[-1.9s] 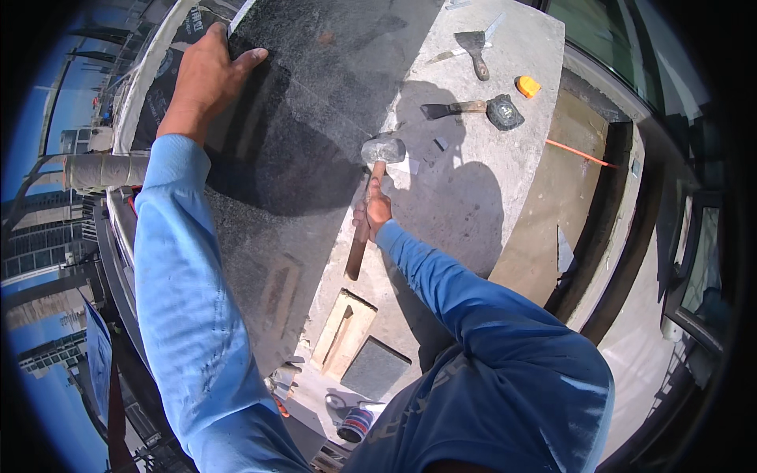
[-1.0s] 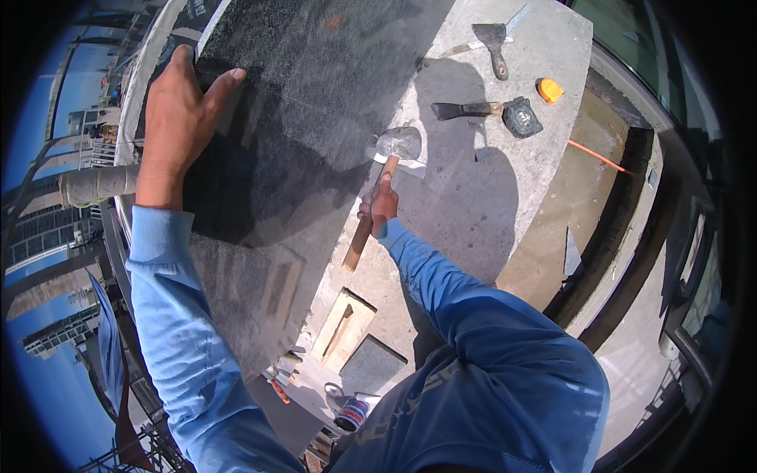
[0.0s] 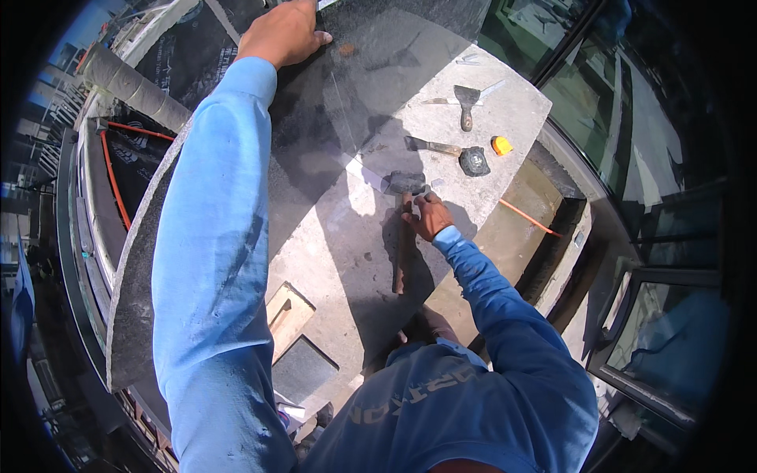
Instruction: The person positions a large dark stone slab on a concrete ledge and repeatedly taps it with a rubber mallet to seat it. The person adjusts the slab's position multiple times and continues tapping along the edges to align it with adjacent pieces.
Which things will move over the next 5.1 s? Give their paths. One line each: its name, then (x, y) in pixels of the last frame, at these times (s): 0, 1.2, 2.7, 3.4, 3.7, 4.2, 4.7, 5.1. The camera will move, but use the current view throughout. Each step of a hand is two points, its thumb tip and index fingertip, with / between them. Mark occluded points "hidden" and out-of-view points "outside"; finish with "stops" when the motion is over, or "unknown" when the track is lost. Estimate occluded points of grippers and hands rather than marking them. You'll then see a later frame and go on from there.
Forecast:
rubber mallet with wooden handle: (405, 215) (444, 175) (434, 166) (458, 193) (436, 167) (436, 171) (419, 227) (485, 198)
left hand: (323, 38)/outside (325, 32)/(286, 29) (326, 27)/(287, 26) (302, 33)/(280, 32) (300, 37)/(277, 27) (319, 36)/(290, 27) (315, 38)/(285, 32) (313, 37)/(282, 29)
right hand: (405, 217)/(417, 203) (476, 179)/(484, 176) (458, 161)/(465, 161) (463, 212)/(470, 188) (440, 192)/(439, 158) (435, 186)/(420, 162) (419, 193)/(402, 213) (489, 183)/(479, 202)

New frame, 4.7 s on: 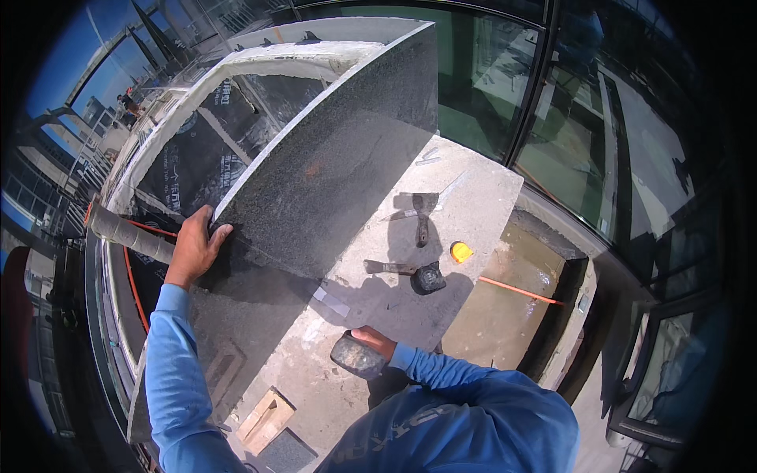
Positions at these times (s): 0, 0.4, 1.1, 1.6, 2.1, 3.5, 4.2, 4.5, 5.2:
rubber mallet with wooden handle: (358, 354) (412, 327) (525, 217) (490, 122) (450, 95) (485, 198) (387, 339) (366, 335) (367, 343)
left hand: (231, 224)/(212, 218) (233, 219)/(213, 211) (296, 148)/(261, 126) (319, 134)/(279, 120) (313, 141)/(274, 131) (248, 201)/(223, 182) (238, 222)/(218, 196) (238, 225)/(219, 202) (244, 213)/(229, 202)
right hand: (355, 326)/(347, 340) (413, 316)/(412, 329) (519, 209)/(518, 213) (488, 108)/(490, 116) (452, 82)/(452, 90) (475, 205)/(484, 208) (399, 344)/(388, 334) (374, 339)/(355, 335) (363, 314)/(350, 307)

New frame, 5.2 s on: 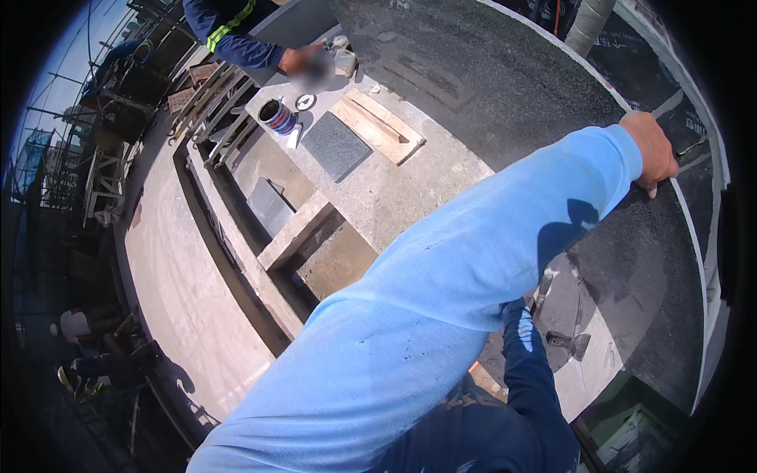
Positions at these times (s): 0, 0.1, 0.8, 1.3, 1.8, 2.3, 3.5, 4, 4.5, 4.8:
rubber mallet with wooden handle: (475, 261) (473, 260) (458, 252) stops
left hand: (656, 197)/(663, 175) (660, 194)/(673, 170) (250, 284)/(246, 288) (304, 247)/(303, 239) (282, 316)/(284, 322) (227, 283)/(229, 287) (191, 263)/(196, 272) (115, 227)/(116, 229) (129, 222)/(131, 225) (117, 250)/(118, 253)
right hand: (502, 261)/(511, 246) (497, 267)/(507, 251) (418, 288)/(431, 272) (373, 192)/(370, 177) (289, 193)/(286, 183) (150, 177)/(143, 161) (117, 201)/(113, 202) (107, 204)/(106, 203) (111, 180)/(112, 176) (103, 169)/(103, 165)

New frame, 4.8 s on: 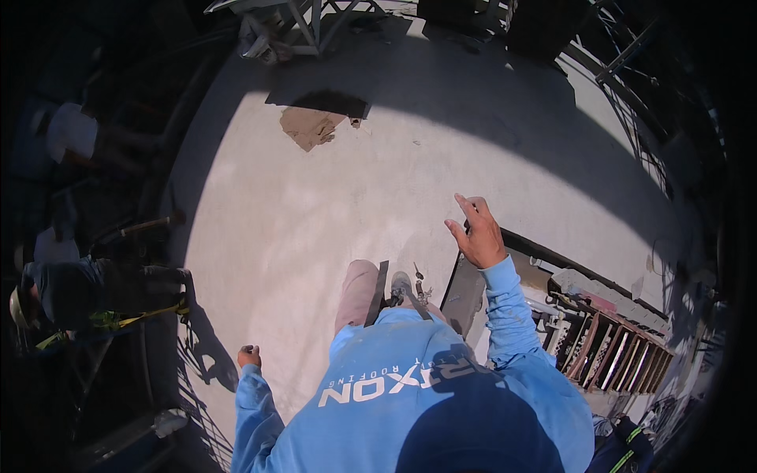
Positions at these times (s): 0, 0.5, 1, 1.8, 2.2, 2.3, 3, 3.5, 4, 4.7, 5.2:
small thin pale shim: hidden hidden hidden hidden (353, 91) (356, 72) (349, 98) (323, 173) (406, 187) (384, 275) (391, 310)
left hand: (264, 343)/(259, 345) (304, 163)/(299, 165) (335, 66)/(328, 66) (351, 70)/(345, 74) (355, 91)/(355, 92) (354, 86)/(354, 89) (345, 99)/(353, 101) (327, 172)/(331, 172) (409, 185)/(411, 185) (387, 276)/(391, 273) (396, 305)/(399, 303)
right hand: (449, 224)/(458, 197) (388, 98)/(388, 85) (359, 40)/(361, 44) (346, 64)/(345, 69) (351, 61)/(354, 67) (358, 54)/(363, 59) (345, 96)/(345, 99) (320, 174)/(320, 174) (422, 190)/(411, 186) (382, 277)/(381, 279) (385, 318)/(383, 316)

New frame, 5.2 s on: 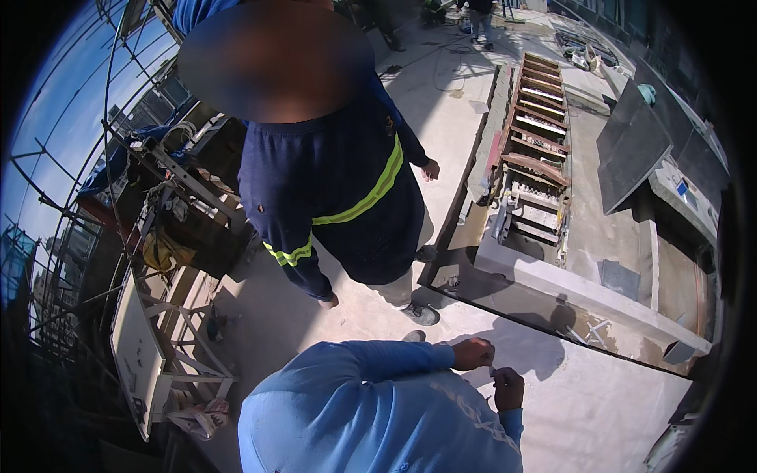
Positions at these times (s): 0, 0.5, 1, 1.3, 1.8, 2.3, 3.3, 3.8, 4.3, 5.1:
small thin pale shim: (491, 369) (481, 363) (482, 358) (483, 359) hidden hidden (504, 358) (488, 356) (490, 346) (516, 365)
left hand: (488, 364)/(486, 362) (478, 359)/(475, 357) (477, 355)/(476, 353) (476, 352)/(475, 350) (431, 361)/(452, 357) (409, 398)/(422, 391) (460, 380)/(477, 369) (483, 379)/(494, 361) (481, 335)/(472, 331) (509, 363)/(503, 359)
right hand: (497, 374)/(495, 376) (491, 365)/(489, 368) (477, 371)/(485, 359) (479, 366)/(483, 359) (487, 354)/(486, 359) (478, 356)/(478, 358) (503, 348)/(503, 352) (487, 354)/(486, 353) (494, 349)/(494, 353) (521, 369)/(525, 360)

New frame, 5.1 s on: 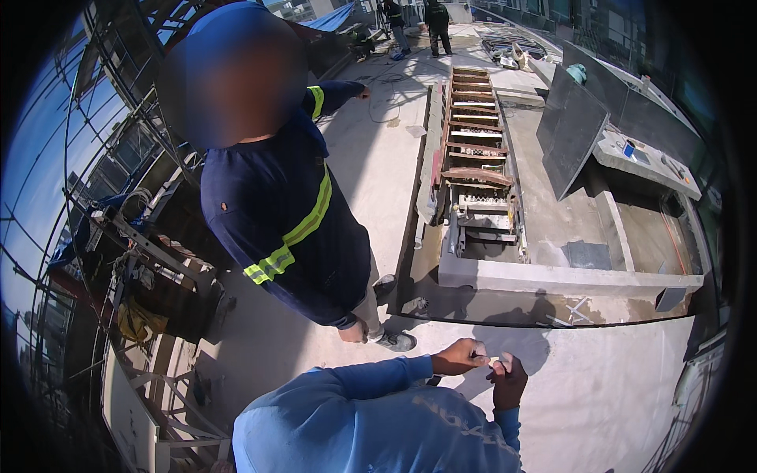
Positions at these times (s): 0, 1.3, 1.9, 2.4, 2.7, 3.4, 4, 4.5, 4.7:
small thin pale shim: (493, 362) (630, 297) (673, 269) (691, 238) (704, 225) (711, 194) (688, 164) (679, 158) (676, 156)
left hand: (486, 362)/(480, 360) (627, 294)/(623, 295) (639, 266)/(635, 263) (598, 295)/(587, 292) (650, 220)/(645, 219) (665, 244)/(661, 245) (668, 202)/(666, 203) (681, 144)/(681, 142) (677, 131)/(678, 130)
right hand: (498, 364)/(502, 355) (632, 302)/(631, 302) (676, 274)/(674, 275) (691, 238)/(691, 239) (706, 227)/(707, 229) (712, 195)/(713, 196) (692, 167)/(692, 166) (684, 166)/(683, 167) (678, 158)/(677, 158)

